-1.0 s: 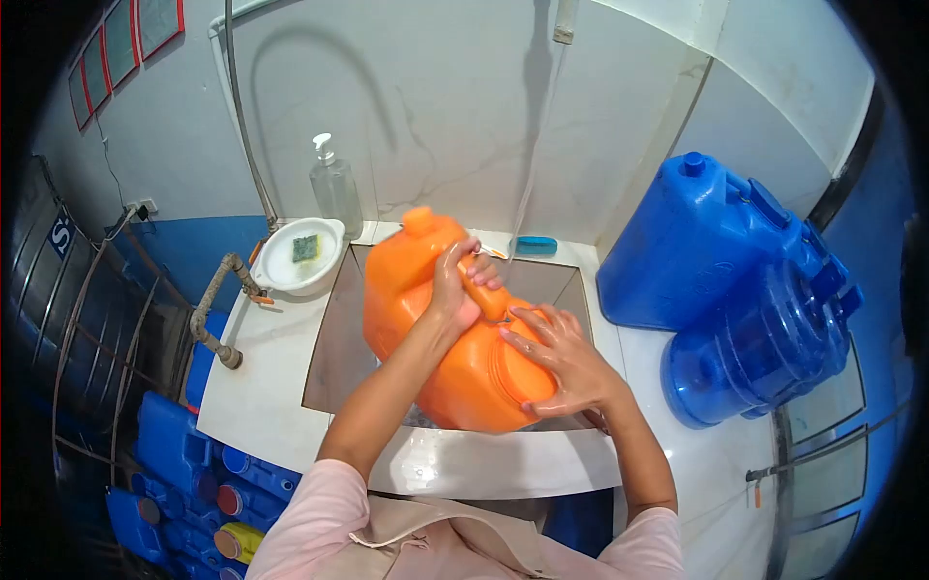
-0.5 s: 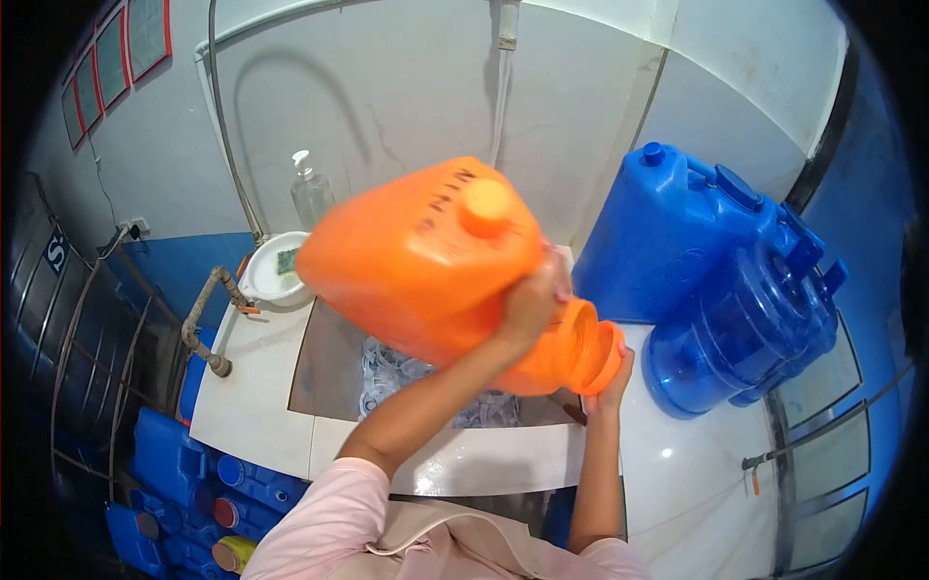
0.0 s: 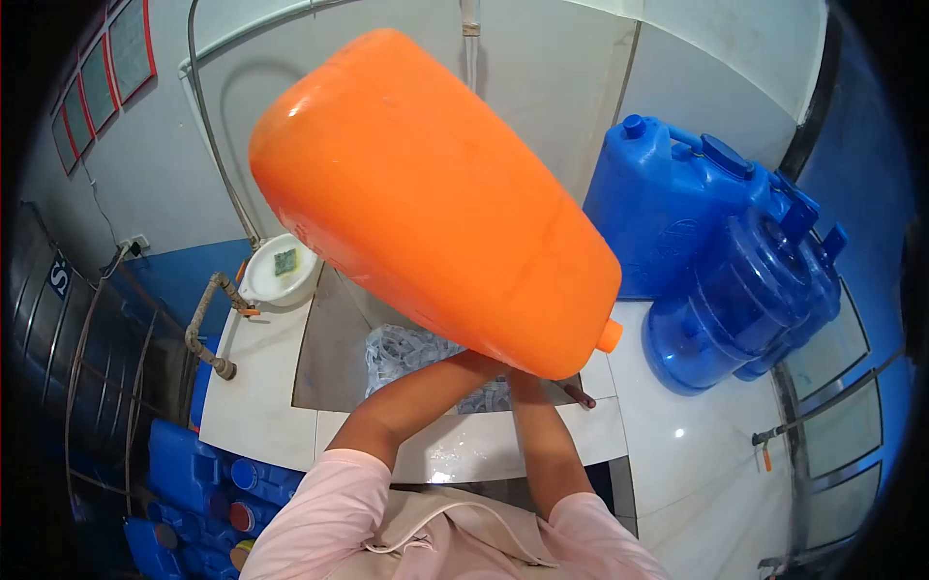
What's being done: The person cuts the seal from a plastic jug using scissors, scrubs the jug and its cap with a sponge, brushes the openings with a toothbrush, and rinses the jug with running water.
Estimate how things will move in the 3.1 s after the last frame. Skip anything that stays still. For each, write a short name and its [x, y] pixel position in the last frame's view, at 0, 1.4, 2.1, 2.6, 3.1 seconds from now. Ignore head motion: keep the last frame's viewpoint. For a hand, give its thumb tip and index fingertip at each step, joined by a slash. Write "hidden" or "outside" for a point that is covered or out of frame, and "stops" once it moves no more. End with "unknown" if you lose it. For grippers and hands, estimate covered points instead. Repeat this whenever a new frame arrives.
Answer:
orange plastic jug: [433, 206] [398, 257] [405, 322] [288, 319] [74, 433]
large orange jug cap: hidden [529, 323] [488, 330] [324, 404] hidden
left hand: [547, 279]/[542, 288] [521, 231]/[516, 245] [418, 257]/[416, 268] [270, 241]/[268, 264] [57, 430]/[63, 440]
right hand: [531, 311]/[512, 292] [542, 295]/[549, 284] [516, 293]/[523, 275] [459, 339]/[451, 352] [298, 352]/[301, 351]

